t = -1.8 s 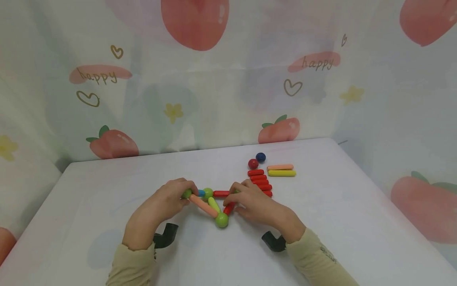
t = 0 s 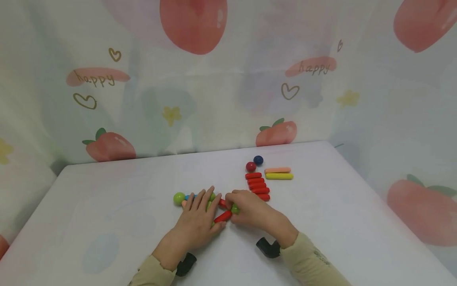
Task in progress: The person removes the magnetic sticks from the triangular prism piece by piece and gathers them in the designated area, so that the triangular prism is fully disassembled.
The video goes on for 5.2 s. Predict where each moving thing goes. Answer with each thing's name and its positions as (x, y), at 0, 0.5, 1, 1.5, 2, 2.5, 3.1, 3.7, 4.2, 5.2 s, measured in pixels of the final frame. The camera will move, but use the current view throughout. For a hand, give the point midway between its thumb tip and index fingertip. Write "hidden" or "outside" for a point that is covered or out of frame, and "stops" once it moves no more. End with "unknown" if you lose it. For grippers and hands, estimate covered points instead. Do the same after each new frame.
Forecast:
green magnetic ball: (235, 209) (238, 204) (244, 194) (255, 175) (264, 162) (267, 158) stops
right hand: (237, 214) (241, 209) (248, 198) (258, 179) (268, 165) (272, 160) (272, 160) (274, 158) (268, 162) (244, 193)

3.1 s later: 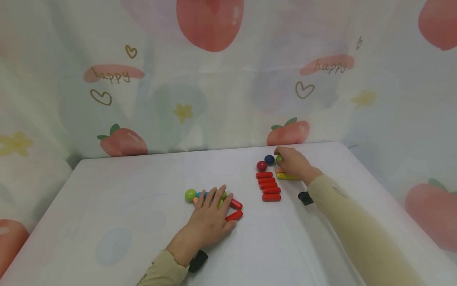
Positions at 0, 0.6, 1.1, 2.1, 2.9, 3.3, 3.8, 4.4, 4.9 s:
short red magnetic stick: (234, 216) (234, 216) (234, 216) (234, 216) (233, 219) (233, 220) (237, 214) (252, 202) (263, 199)
right hand: (283, 160) (286, 157) (280, 162) (256, 193) (240, 220) (240, 221) (243, 217) (258, 205) (269, 202)

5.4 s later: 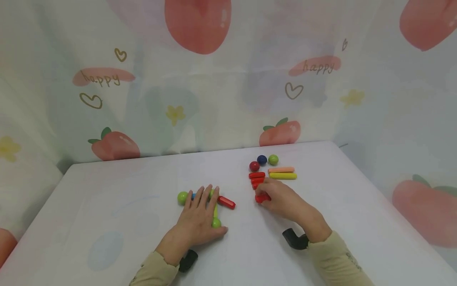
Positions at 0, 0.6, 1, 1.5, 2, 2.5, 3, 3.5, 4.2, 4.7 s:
green magnetic ball: (216, 223) (216, 223) (216, 223) (221, 227) (225, 230) stops
green magnetic ball: (212, 193) (212, 193) (212, 193) (216, 196) (223, 200) stops
green magnetic ball: (182, 198) (182, 198) (182, 198) (187, 200) (192, 203) stops
short red magnetic stick: (226, 203) (226, 203) (226, 203) (230, 205) (231, 206) (233, 207) (246, 198) (261, 202) (265, 207) (265, 206)
right hand: (266, 201) (266, 203) (253, 199) (239, 206) (239, 207) (240, 207) (253, 200) (266, 205) (270, 210) (271, 208)

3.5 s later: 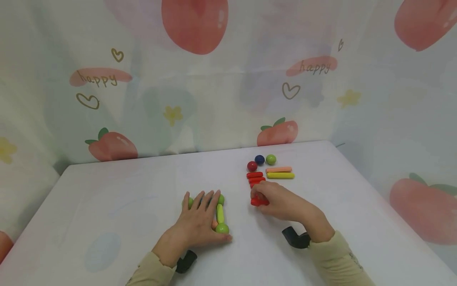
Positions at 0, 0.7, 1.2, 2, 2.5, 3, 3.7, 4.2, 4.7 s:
green magnetic ball: (223, 229) (223, 229) (223, 229) (226, 223) (235, 217) (236, 217) (243, 218) (247, 206) (250, 197)
green magnetic ball: (221, 199) (221, 199) (221, 199) (213, 194) stops
yellow-green magnetic stick: (220, 214) (220, 214) (220, 214) (220, 209) (224, 206) stops
long peach magnetic stick: (214, 224) (214, 224) (214, 224) (216, 220) (221, 217) stops
right hand: (264, 205) (268, 210) (268, 207) (262, 200) (243, 213) (239, 219) (246, 223) (251, 209) (255, 200)

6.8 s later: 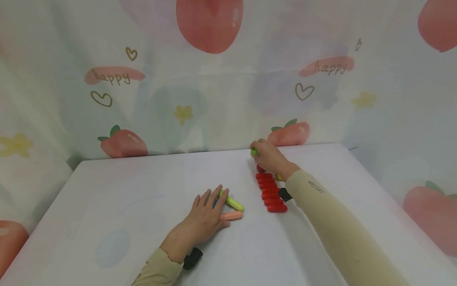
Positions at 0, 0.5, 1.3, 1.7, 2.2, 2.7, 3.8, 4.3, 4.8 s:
green magnetic ball: (254, 153) (252, 161) stops
green magnetic ball: (222, 193) (222, 193) (222, 193) (222, 193) (222, 193) (223, 194) (229, 203) (230, 204) (225, 199)
yellow-green magnetic stick: (235, 204) (235, 204) (235, 204) (235, 204) (235, 204) (233, 203) (240, 207) (243, 209) (247, 203)
right hand: (259, 154) (259, 159) (261, 156) (254, 174) (244, 199) (241, 204) (244, 206) (246, 210) (253, 205)

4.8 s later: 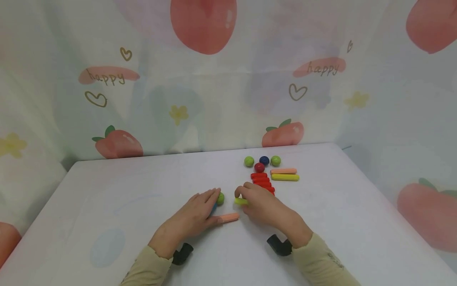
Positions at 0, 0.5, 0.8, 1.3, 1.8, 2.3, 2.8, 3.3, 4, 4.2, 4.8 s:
yellow-green magnetic stick: (241, 202) (256, 199) (263, 199) (267, 206) (265, 211) (271, 214) (271, 214) (271, 214) (271, 214) (271, 214) hidden
left hand: (230, 204) (229, 208) (225, 208) (225, 208) (224, 206) (225, 207) (225, 206) (225, 209) (223, 211) (223, 211) (218, 209)
right hand: (247, 204) (261, 201) (267, 203) (272, 209) (273, 213) (267, 210) (243, 214) (233, 219) (230, 217) (230, 217) (239, 215)

